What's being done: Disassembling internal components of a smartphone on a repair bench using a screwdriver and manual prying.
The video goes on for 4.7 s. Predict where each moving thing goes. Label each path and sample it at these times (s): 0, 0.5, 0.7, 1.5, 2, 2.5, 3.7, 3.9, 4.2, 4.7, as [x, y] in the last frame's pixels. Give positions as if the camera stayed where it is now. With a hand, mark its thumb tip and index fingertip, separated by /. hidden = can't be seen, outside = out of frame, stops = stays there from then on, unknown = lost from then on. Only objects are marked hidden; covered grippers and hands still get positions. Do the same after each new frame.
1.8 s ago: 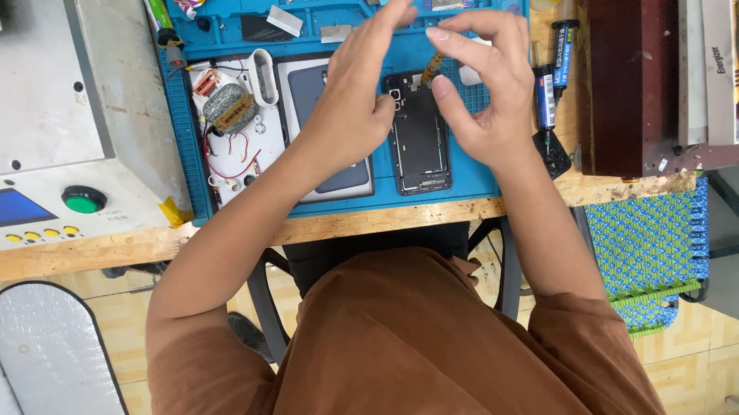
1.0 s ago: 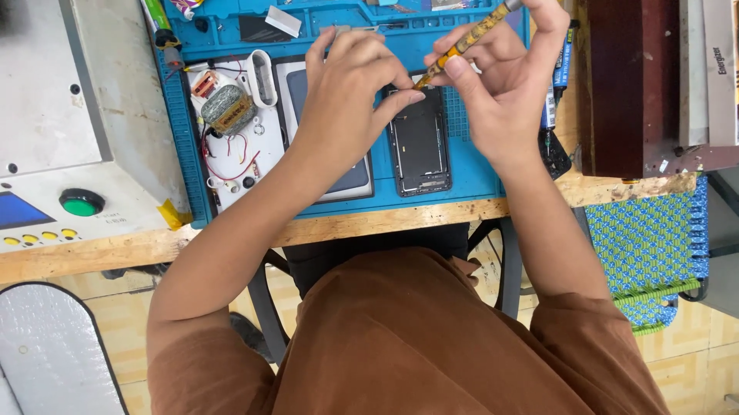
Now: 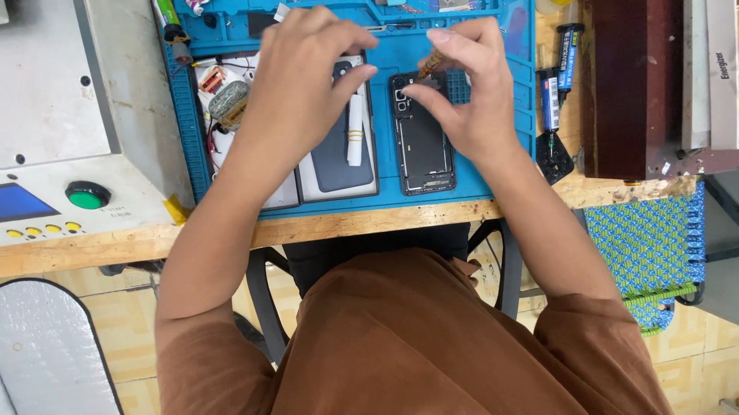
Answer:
yellow patterned precision screwdriver: [434, 59] [435, 61] [435, 62] [437, 65] [438, 68] [439, 61] [451, 40] [453, 40] [470, 39] [474, 33]
left hand: [371, 73]/[370, 52] [433, 73]/outside [433, 72]/[434, 62] [401, 44]/[413, 4] [408, 51]/[415, 19] [409, 55]/[413, 8] [397, 75]/[404, 61] [393, 73]/[402, 59] [414, 89]/[410, 65] [356, 70]/[354, 66]
right hand: [411, 76]/[442, 31] [445, 80]/[429, 40] [431, 83]/[412, 55] [444, 74]/[436, 35] [439, 74]/[437, 35] [438, 71]/[440, 33] [442, 58]/[469, 1] [443, 57]/[472, 2] [453, 55]/[499, 0] [465, 46]/outside

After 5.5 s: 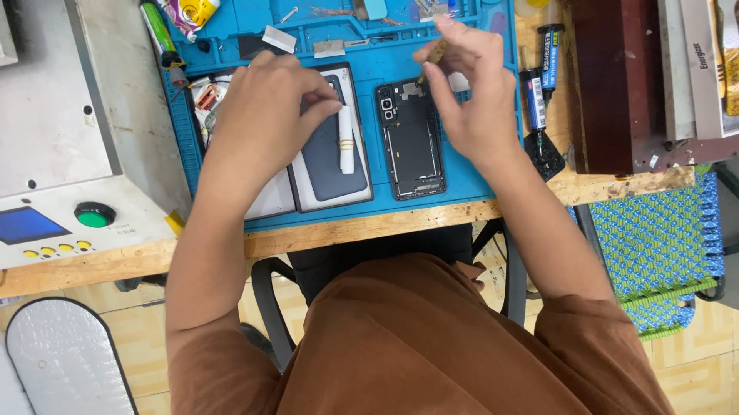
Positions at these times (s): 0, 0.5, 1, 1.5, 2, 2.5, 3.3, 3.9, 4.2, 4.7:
yellow patterned precision screwdriver: [436, 53] [438, 57] [439, 62] [451, 47] [438, 49] [470, 33] [460, 32] [456, 44] [456, 45] [452, 52]
left hand: [336, 109]/[333, 110] [430, 101]/outside [430, 79]/[445, 49] [419, 66]/[430, 38] [388, 95]/outside [415, 88]/[414, 47] [330, 99]/[316, 122] [337, 96]/[333, 106] [342, 90]/[337, 96] [365, 82]/[358, 93]
right hand: [427, 65]/[446, 26] [443, 66]/[429, 44] [445, 61]/[433, 32] [471, 40]/[463, 5] [439, 58]/[437, 22] [445, 50]/outside [446, 49]/[475, 1] [439, 54]/[470, 11] [439, 55]/[470, 12] [426, 60]/[460, 23]

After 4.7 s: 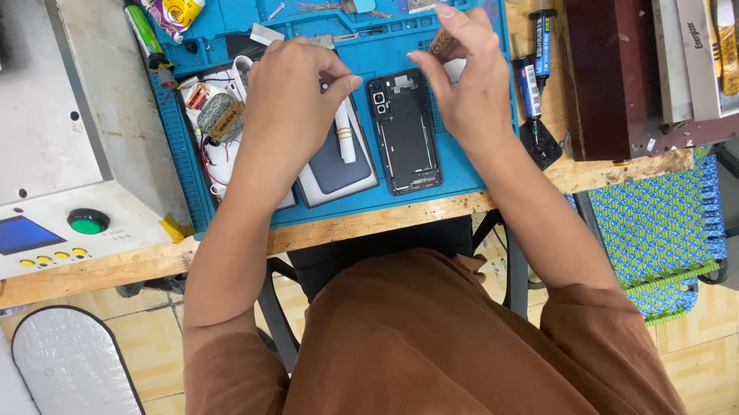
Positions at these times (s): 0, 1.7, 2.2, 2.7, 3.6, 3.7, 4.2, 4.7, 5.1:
yellow patterned precision screwdriver: [441, 43] [440, 51] [428, 52] [434, 46] [431, 37] [431, 33] [398, 73] [407, 37] [441, 28]
right hand: [416, 52]/[448, 12] [419, 60]/[451, 32] [434, 57]/[471, 13] [453, 48]/[459, 20] [438, 47]/[440, 14] [433, 45]/[437, 13] [437, 36]/[432, 11] [427, 55]/[418, 33] [434, 47]/[466, 4]

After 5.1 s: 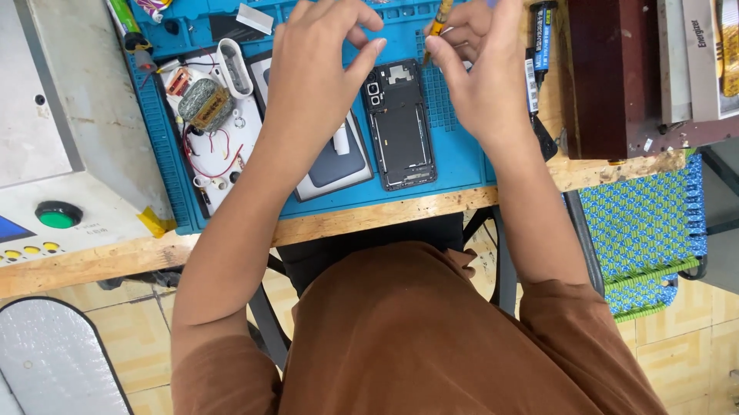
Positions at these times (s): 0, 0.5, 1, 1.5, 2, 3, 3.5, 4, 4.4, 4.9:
yellow patterned precision screwdriver: [441, 16] [442, 15] [452, 19] [433, 20] [396, 28] [375, 51] [368, 49] [361, 46] [363, 43] [374, 35]
left hand: [379, 43]/[375, 33] [379, 46]/[376, 34] [403, 74]/[386, 68] [378, 73]/[358, 79] [313, 93]/[313, 101] [329, 70]/[317, 61] unknown
right hand: [433, 36]/outside [433, 35]/outside [434, 32]/outside [419, 34]/outside [384, 51]/outside [357, 67]/[377, 26] unknown

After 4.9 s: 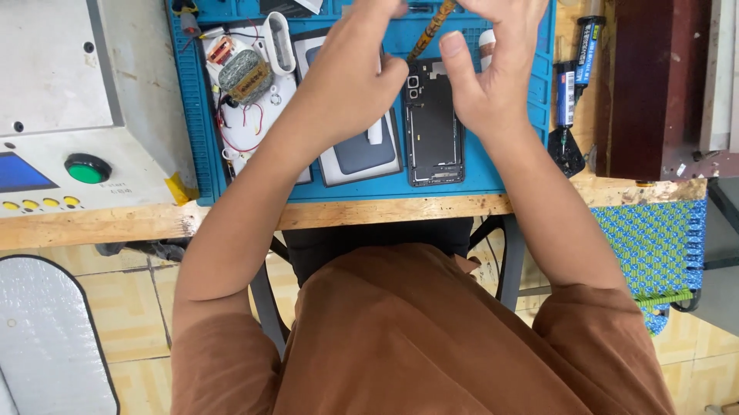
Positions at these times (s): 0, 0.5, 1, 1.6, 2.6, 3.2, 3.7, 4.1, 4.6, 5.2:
yellow patterned precision screwdriver: [433, 27] [429, 34] [429, 22] outside [463, 2] [445, 14] [440, 15] [423, 33] stops
left hand: [393, 50]/[417, 18] [362, 43]/outside [356, 41]/outside [401, 56]/[394, 58] [400, 38]/[391, 52] [385, 43]/[387, 33] [362, 25]/[406, 1] [384, 46]/outside [378, 44]/[425, 5] [357, 37]/outside
right hand: [455, 38]/[459, 1] [444, 44]/[441, 3] [420, 41]/[438, 2] [457, 15]/outside [453, 14]/outside [431, 31]/outside [425, 38]/outside [421, 46]/[427, 13] [413, 46]/[443, 3] [427, 42]/[436, 9]

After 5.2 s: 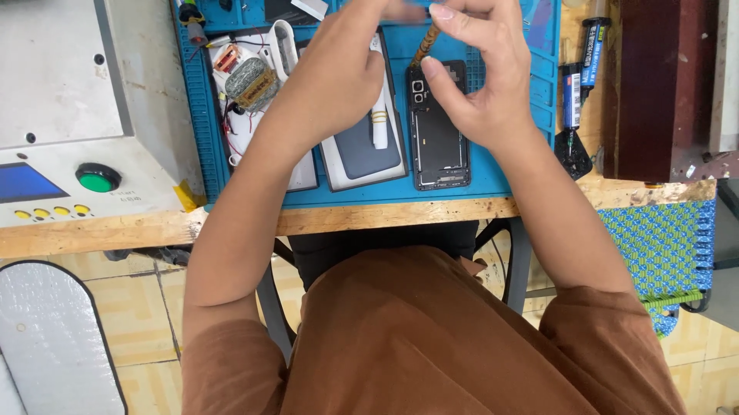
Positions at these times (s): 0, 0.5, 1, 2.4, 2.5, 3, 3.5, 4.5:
yellow patterned precision screwdriver: [427, 41] [460, 19] hidden [493, 212] [491, 212] [479, 203] [465, 208] [454, 214]
black inner phone cover plate: [438, 121] [438, 121] [438, 121] [438, 121] [438, 121] [438, 121] [438, 121] [433, 138]
left hand: [360, 49]/[410, 2] [403, 63]/[405, 40] [357, 84]/[347, 86] [438, 189]/[428, 181] [438, 190]/[428, 182] [439, 188]/[427, 183] [436, 189]/[425, 182] [431, 195]/[421, 187]
right hand: [430, 53]/[439, 22] [442, 41]/outside unknown

